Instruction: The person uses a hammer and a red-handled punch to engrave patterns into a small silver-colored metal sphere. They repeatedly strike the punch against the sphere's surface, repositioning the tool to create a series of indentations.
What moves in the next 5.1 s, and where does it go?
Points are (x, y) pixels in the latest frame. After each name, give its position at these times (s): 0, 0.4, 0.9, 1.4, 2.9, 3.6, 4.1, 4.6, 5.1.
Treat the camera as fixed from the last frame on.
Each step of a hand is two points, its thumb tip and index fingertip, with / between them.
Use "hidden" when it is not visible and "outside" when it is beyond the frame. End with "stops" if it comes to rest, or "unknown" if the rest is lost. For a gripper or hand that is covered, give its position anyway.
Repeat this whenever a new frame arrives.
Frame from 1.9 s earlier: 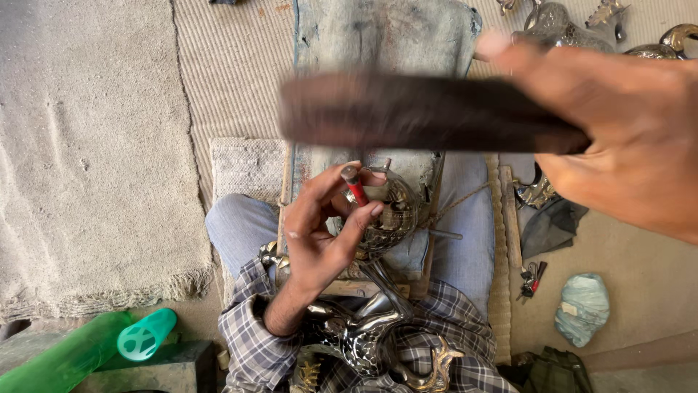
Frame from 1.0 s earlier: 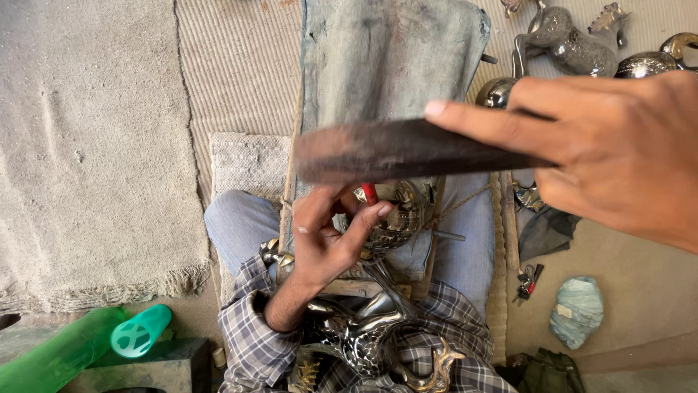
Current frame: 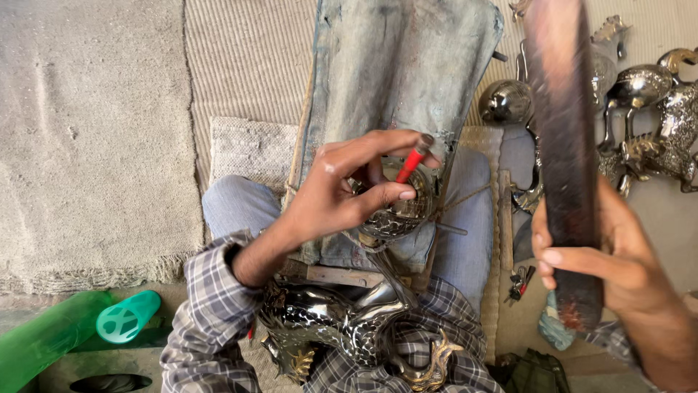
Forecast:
dark wooden mallet stick: (567, 164) (656, 248) (531, 162) (556, 124) (570, 95) (690, 91) (507, 88) (526, 76) (479, 120)
red-handled punch with short metal head: (411, 164) (423, 180) (428, 181) (429, 182) (426, 175) (408, 163) (414, 166) (403, 163) (403, 165)
left hand: (409, 193)/(421, 139) (412, 206)/(443, 161) (417, 209)/(446, 168) (416, 211)/(445, 170) (414, 206)/(437, 163) (405, 196)/(424, 147) (409, 197)/(424, 167) (398, 195)/(418, 154) (398, 192)/(420, 150)
right hand: (557, 257)/(559, 182) (597, 237)/(617, 238) (560, 215)/(578, 154) (561, 200)/(618, 108) (579, 191)/(591, 108) (587, 162)/(602, 104) (557, 156)/(552, 36) (599, 115)/(604, 9) (575, 136)/(547, 44)

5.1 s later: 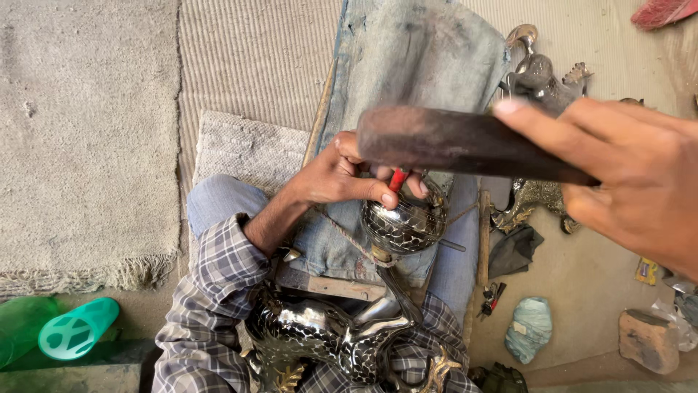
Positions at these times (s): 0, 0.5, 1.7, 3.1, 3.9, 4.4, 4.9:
dark wooden mallet stick: (474, 143) (489, 136) (428, 280) (540, 273) (625, 294) (648, 314) (617, 246)
red-handled punch with short metal head: (398, 179) (378, 165) (167, 291) hidden hidden hidden hidden
red-handled punch with long dark head: hidden hidden hidden (265, 186) (443, 192) (455, 197) (454, 201)
left hand: (390, 205)/(416, 166) (382, 191)/(396, 165) (171, 289)/(181, 268) (280, 195)/(257, 157) (437, 206)/(465, 184) (441, 204)/(492, 187) (440, 206)/(484, 188)
right hand: (557, 166)/(546, 82) (540, 188)/(538, 111) (410, 335)/(404, 302) (483, 290)/(509, 255) (534, 298)/(576, 262) (581, 304)/outside (567, 253)/(638, 274)

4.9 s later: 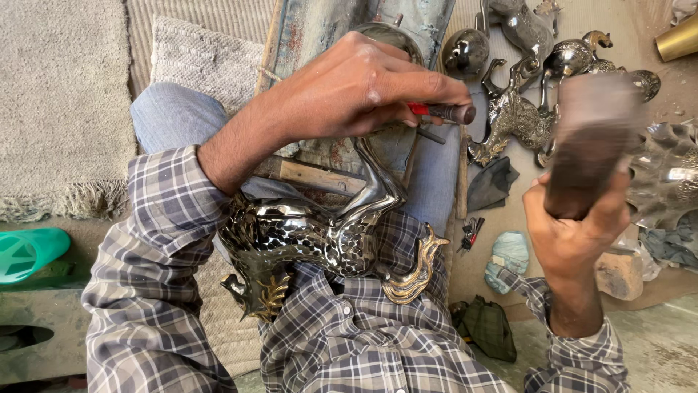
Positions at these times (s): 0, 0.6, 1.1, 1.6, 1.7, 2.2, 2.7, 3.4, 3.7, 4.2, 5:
dark wooden mallet stick: (589, 147) (607, 129) (546, 127) (583, 115) (555, 114) (572, 107) (575, 88) (533, 100) (578, 61) (526, 89) (511, 83)
red-handled punch with long dark head: (431, 110) (430, 113) (432, 114) (427, 111) (429, 107) (427, 108) (424, 106) (411, 105) (424, 101) hidden hidden
left hand: (418, 121)/(461, 89) (418, 120)/(460, 93) (420, 122)/(457, 95) (414, 115)/(447, 92) (410, 114)/(448, 87) (414, 118)/(446, 86) (418, 119)/(437, 88) (414, 116)/(437, 88) (413, 114)/(437, 85) (415, 112)/(433, 93) (405, 111)/(420, 96)
right hand: (542, 173)/(611, 159) (553, 166)/(616, 148) (577, 166)/(619, 131) (594, 139)/(593, 99) (584, 141)/(634, 90) (609, 141)/(625, 86) (615, 122)/(668, 51) (622, 119)/(648, 39) (624, 121)/(669, 18) (621, 112)/(620, 19) (619, 99)/(603, 13)

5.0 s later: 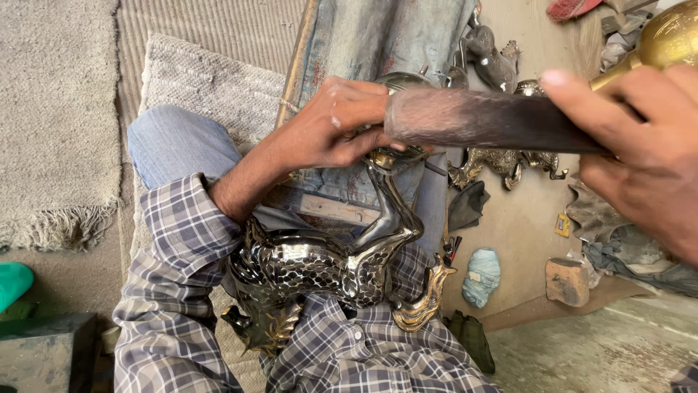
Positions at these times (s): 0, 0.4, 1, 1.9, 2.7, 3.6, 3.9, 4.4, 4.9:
dark wooden mallet stick: (496, 121) (534, 94) (516, 105) (474, 129) (440, 208) (495, 163) (480, 179) (500, 160) (450, 160)
red-handled punch with long dark head: hidden (403, 132) (393, 135) hidden (403, 143) (393, 147) (387, 156) (393, 152) (393, 152)
left hand: (400, 140)/(416, 128) (393, 135)/(416, 114) (395, 133)/(411, 119) (379, 130)/(391, 122) (390, 158)/(431, 121) (372, 161)/(419, 130) (362, 157)/(414, 140) (369, 160)/(420, 136) (370, 162)/(419, 137)
right hand: (581, 140)/(579, 74) (578, 133)/(563, 68) (581, 130)/(567, 71) (572, 144)/(535, 84) (398, 234)/(417, 213) (447, 196)/(480, 178) (465, 198)/(505, 173) (460, 193)/(500, 163) (462, 186)/(498, 148)

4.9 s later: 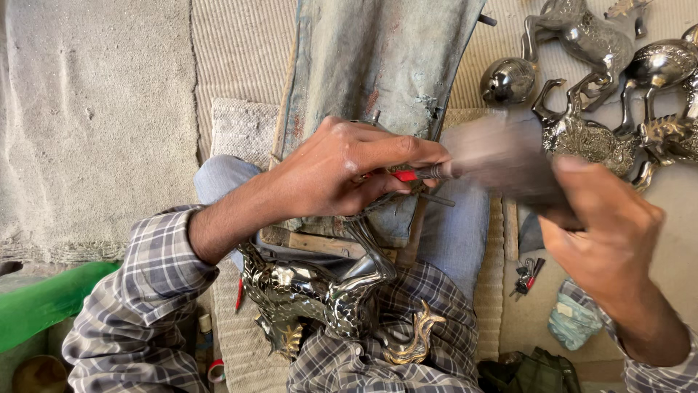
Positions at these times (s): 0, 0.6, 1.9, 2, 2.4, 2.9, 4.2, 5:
dark wooden mallet stick: (513, 169) (572, 159) (626, 139) (554, 168) (604, 155) (575, 170) (697, 112) outside
red-handled punch with long dark head: (418, 174) (416, 174) (429, 176) (431, 176) (438, 176) (438, 174) (448, 175) (448, 174)
left hand: (398, 183)/(442, 157) (390, 180)/(436, 157) (406, 180)/(449, 157) (402, 177)/(451, 156) (416, 180)/(459, 158) (423, 183)/(461, 158) (435, 190)/(472, 155) (434, 187)/(466, 157)
right hand: (537, 199)/(573, 154) (560, 202)/(581, 153) (583, 188)/(591, 148) (578, 194)/(610, 136) (595, 194)/(614, 136) (602, 191)/(644, 121) (626, 185)/(683, 99) (648, 183)/(686, 116)

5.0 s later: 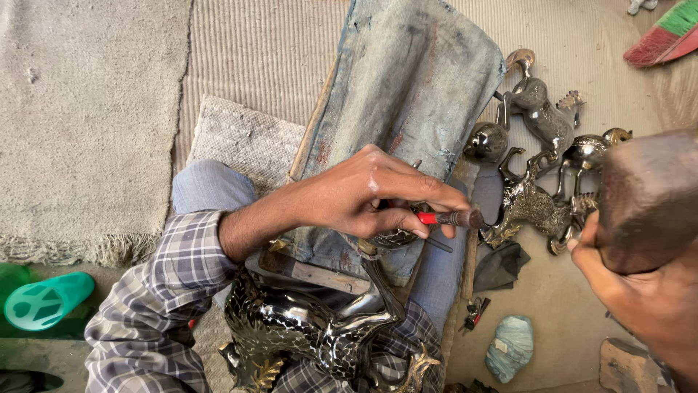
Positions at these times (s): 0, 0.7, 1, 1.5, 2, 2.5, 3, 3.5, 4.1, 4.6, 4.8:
dark wooden mallet stick: (649, 202) (556, 222) (655, 182) (556, 221) (617, 206) (691, 187) (574, 218) (645, 195) (640, 194) (686, 172) (616, 198)
red-handled punch with long dark head: (441, 218) (440, 220) (448, 220) (444, 222) (445, 223) (443, 224) (444, 220) (454, 221) stops
left hand: (423, 228)/(462, 207) (429, 237)/(466, 210) (427, 235)/(468, 208) (430, 237)/(468, 210) (427, 237)/(463, 209) (423, 240)/(459, 210) (428, 240)/(467, 206) (430, 242)/(469, 205) stops
right hand: (578, 247)/(617, 203) (591, 248)/(621, 187) (593, 241)/(622, 200) (602, 243)/(611, 215) (609, 239)/(622, 216) (623, 236)/(638, 221) (629, 240)/(636, 210) (638, 235)/(644, 222) (644, 234)/(650, 215) (658, 234)/(647, 175) (653, 240)/(655, 161)

